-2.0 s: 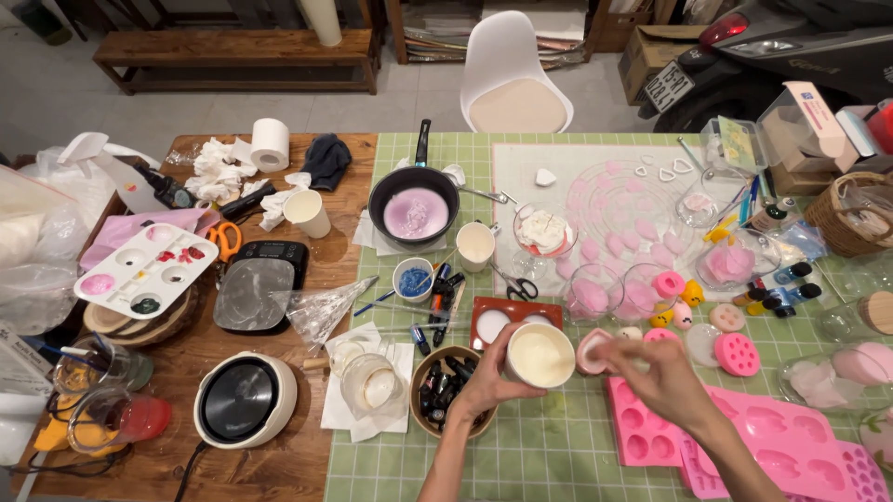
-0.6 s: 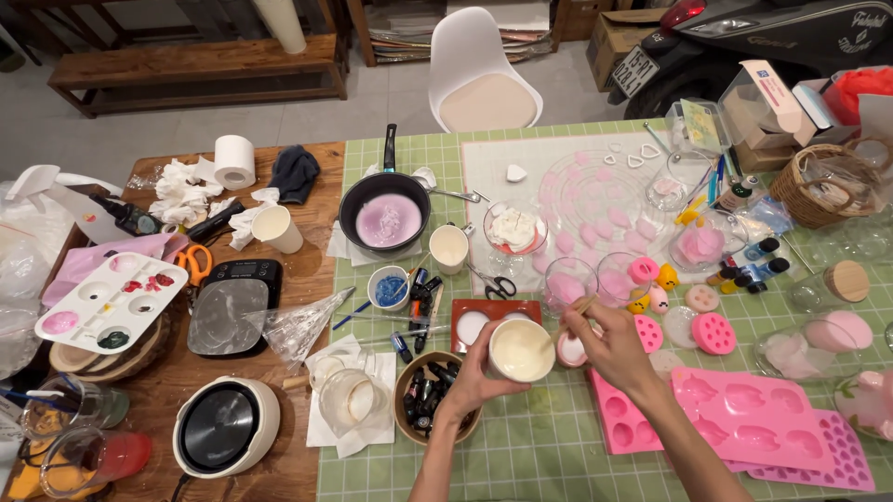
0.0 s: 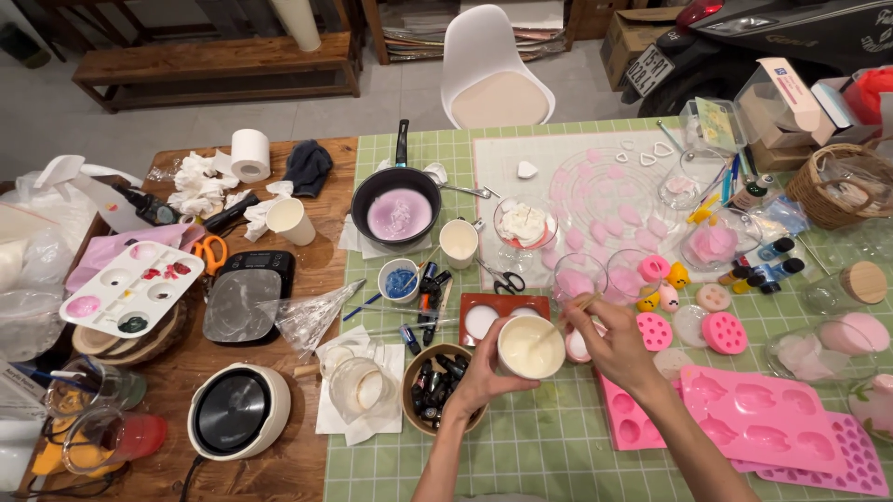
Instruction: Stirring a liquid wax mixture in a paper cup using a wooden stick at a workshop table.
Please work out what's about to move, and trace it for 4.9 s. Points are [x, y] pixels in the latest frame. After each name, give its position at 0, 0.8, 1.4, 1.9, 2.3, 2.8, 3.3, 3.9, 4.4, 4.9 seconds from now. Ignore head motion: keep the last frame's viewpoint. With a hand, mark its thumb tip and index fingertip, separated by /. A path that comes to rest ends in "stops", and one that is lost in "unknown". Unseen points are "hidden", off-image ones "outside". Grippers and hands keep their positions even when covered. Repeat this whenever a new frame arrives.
paper cup of cream-colored wax: [530, 347] [526, 344] [525, 343] [528, 349] [530, 344] [531, 349] [533, 358] [526, 402] [530, 402] [523, 408]
wooden stirring stick: [555, 329] [549, 339] [555, 335] [549, 348] [553, 325] [552, 332] [575, 331] [566, 356] [518, 439] [507, 448]
left hand: [537, 387]/[527, 318] [534, 382]/[520, 315] [535, 384]/[522, 317] [536, 386]/[522, 317] [538, 388]/[526, 318] [543, 390]/[529, 323] [554, 395]/[525, 333] [573, 372]/[575, 364] [520, 433]/[513, 430] [508, 441]/[498, 443]
right hand: [570, 312]/[567, 315] [575, 311]/[564, 319] [573, 317]/[564, 325] [569, 316]/[563, 328] [568, 319]/[562, 327] [574, 318]/[564, 323] [533, 399]/[544, 343] [517, 420]/[524, 376] [518, 429]/[522, 387] [519, 437]/[519, 391]

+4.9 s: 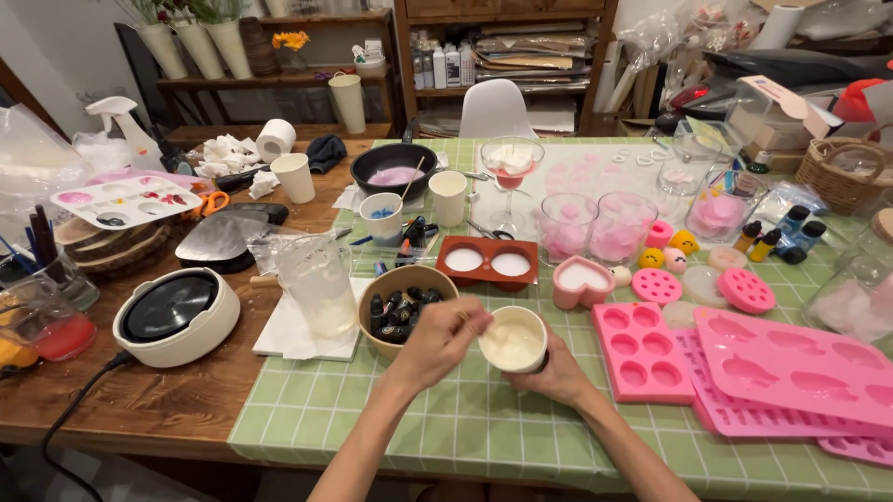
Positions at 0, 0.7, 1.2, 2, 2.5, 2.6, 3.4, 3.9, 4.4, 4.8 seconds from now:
wooden stirring stick: [484, 332] [480, 339] [476, 350] [470, 329] [479, 346] [477, 336] [482, 349] [481, 334] [480, 326] [477, 320]
left hand: [486, 316]/[475, 329] [467, 330]/[458, 345] [466, 329]/[459, 347] [464, 329]/[463, 345] [468, 328]/[462, 348] [467, 327]/[460, 347] [466, 327]/[462, 345] [471, 327]/[465, 345] [475, 324]/[476, 336] [476, 311]/[472, 332]

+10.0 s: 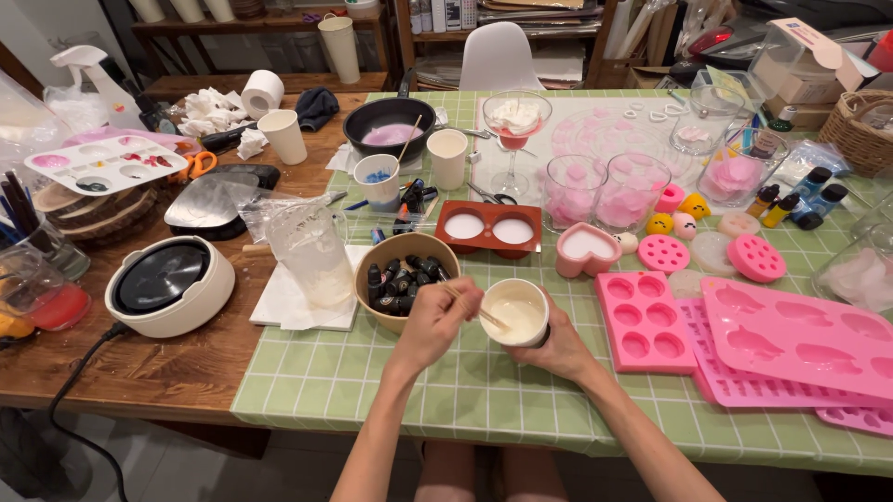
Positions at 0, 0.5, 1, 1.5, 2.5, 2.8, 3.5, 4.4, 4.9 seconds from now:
wooden stirring stick: [481, 311] [476, 311] [483, 307] [484, 291] [488, 300] [489, 294] [489, 307] [485, 286] [491, 294]
left hand: [473, 287]/[468, 308] [457, 288]/[461, 312] [470, 282]/[467, 306] [469, 277]/[470, 300] [477, 276]/[477, 300] [477, 278]/[477, 301] [474, 278]/[474, 300] [478, 270]/[478, 294] [488, 269]/[484, 289]

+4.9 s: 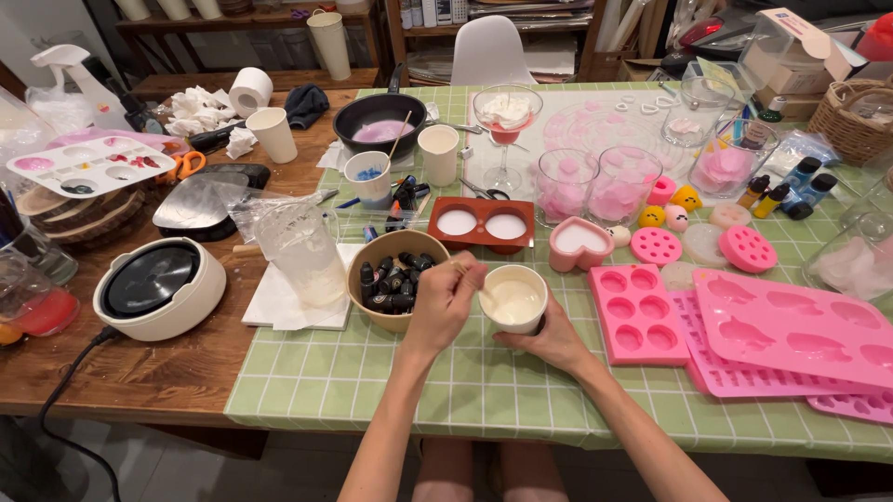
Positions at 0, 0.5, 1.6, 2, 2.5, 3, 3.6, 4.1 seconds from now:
wooden stirring stick: [483, 290] [484, 296] [479, 312] [476, 296] [480, 309] [479, 299] [481, 305] [479, 291]
left hand: [479, 265]/[476, 285] [477, 265]/[475, 288] [460, 279]/[460, 304] [463, 283]/[460, 303] stops

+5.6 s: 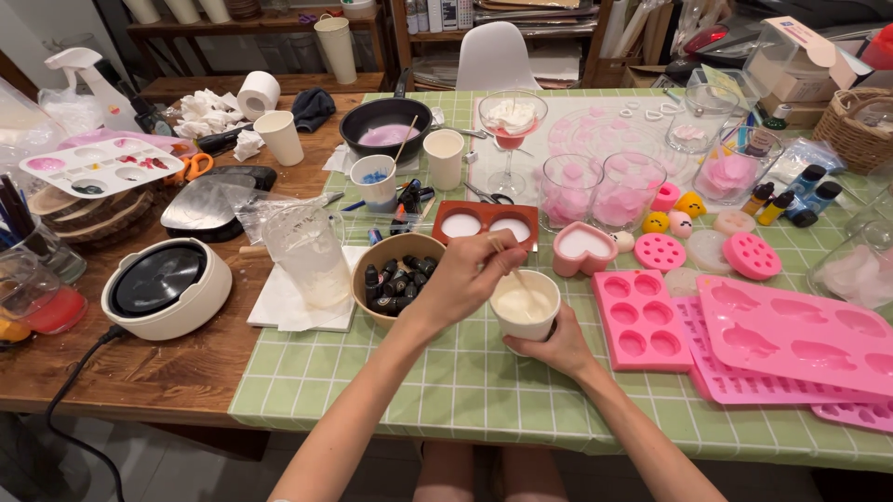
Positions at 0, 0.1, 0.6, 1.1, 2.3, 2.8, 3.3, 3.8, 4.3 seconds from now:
paper cup of cream-colored wax: [526, 303] [527, 303] [524, 298] [525, 298] [525, 297] [525, 301] [525, 296] [527, 291] [540, 315]
wooden stirring stick: [519, 279] [515, 293] [536, 280] [518, 275] [517, 283] [532, 284] [525, 271] [517, 273] [531, 251]
left hand: [520, 257]/[514, 269] [527, 259]/[518, 270] [549, 252]/[541, 260] [549, 248]/[537, 257] [552, 249]/[541, 255] [553, 251]/[540, 256] [546, 240]/[534, 251] [542, 241]/[529, 252] [541, 248]/[545, 250]

